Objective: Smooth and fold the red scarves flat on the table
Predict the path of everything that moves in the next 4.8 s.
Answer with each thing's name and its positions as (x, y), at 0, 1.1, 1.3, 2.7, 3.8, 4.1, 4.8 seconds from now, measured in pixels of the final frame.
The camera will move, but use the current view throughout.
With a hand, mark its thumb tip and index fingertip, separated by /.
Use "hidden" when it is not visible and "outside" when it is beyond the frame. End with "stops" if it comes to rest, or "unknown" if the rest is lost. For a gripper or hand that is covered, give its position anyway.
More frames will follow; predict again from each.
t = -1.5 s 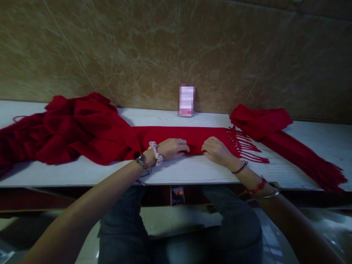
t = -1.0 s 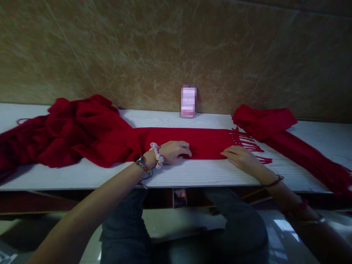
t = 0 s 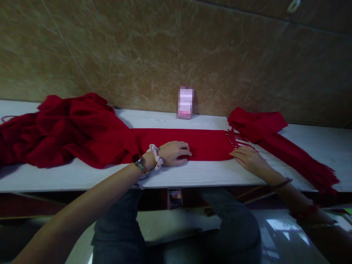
left hand: (186, 161)/(191, 158) (222, 153)/(222, 153) (221, 152)/(221, 153) (221, 164)/(223, 162) (219, 172)/(225, 160) (219, 171)/(224, 160) (202, 148)/(198, 137)
right hand: (234, 156)/(229, 155) (236, 148)/(232, 149) (234, 150)/(230, 150) (242, 153)/(233, 154) (212, 139)/(207, 133) (215, 133)/(212, 127) (217, 146)/(213, 137)

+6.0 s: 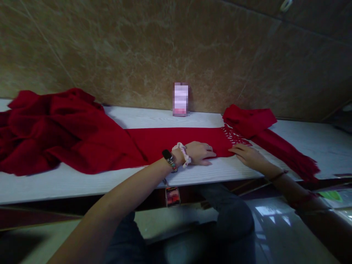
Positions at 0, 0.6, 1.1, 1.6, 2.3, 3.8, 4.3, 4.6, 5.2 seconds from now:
left hand: (210, 164)/(216, 158) (210, 155)/(216, 152) (211, 154)/(210, 156) (208, 158)/(213, 158) (211, 165)/(215, 159) (202, 154)/(197, 138) (202, 153)/(194, 136) (193, 155)/(191, 138) (182, 156)/(189, 151)
right hand: (237, 154)/(227, 152) (238, 149)/(233, 151) (235, 153)/(230, 151) (235, 155)/(231, 154) (228, 159)/(222, 149) (219, 135)/(217, 129) (218, 135)/(216, 130) (203, 147)/(196, 145) (194, 145)/(194, 148)

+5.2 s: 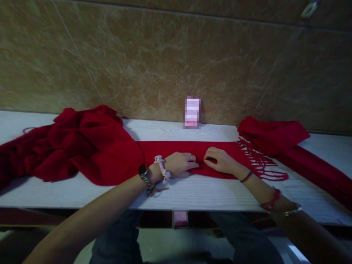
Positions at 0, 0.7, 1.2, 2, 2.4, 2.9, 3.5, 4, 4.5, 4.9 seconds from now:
left hand: (191, 172)/(199, 166) (187, 170)/(190, 171) (186, 173)/(192, 172) (180, 183)/(194, 181) (183, 189)/(194, 182) (179, 192)/(193, 180) (177, 192)/(192, 181) (178, 184)/(187, 178) (182, 166)/(187, 155) unknown
right hand: (205, 160)/(204, 163) (205, 169)/(203, 173) (202, 173)/(199, 175) (208, 183)/(203, 185) (205, 180)/(198, 175) (201, 170)/(192, 161) (208, 151)/(204, 143) (200, 162)/(193, 152) (201, 161)/(194, 149) (202, 159)/(197, 149)

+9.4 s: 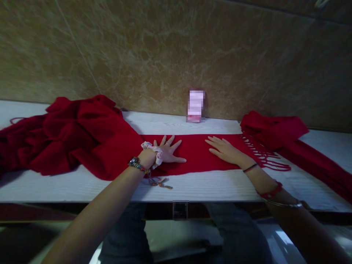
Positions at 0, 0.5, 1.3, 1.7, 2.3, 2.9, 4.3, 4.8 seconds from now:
right hand: (208, 151)/(203, 141) (204, 159)/(202, 143) (213, 168)/(206, 150) (213, 169)/(206, 164) (219, 161)/(215, 164) (219, 161)/(215, 165) (215, 165)/(212, 153) (218, 157)/(214, 148)

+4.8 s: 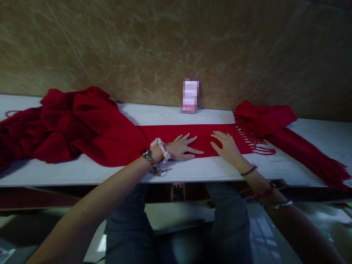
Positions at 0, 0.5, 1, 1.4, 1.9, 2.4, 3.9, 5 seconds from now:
left hand: (193, 158)/(202, 154) (193, 158)/(201, 154) (193, 158)/(201, 154) (193, 159)/(200, 153) (194, 159)/(201, 153) (193, 159)/(201, 153) (183, 137)/(182, 129) unknown
right hand: (210, 144)/(207, 136) (222, 140)/(219, 132) (215, 139)/(211, 131) (204, 133)/(201, 125) (225, 131)/(222, 126) (198, 132)/(195, 126) (205, 131)/(203, 124) (194, 136)/(189, 129)

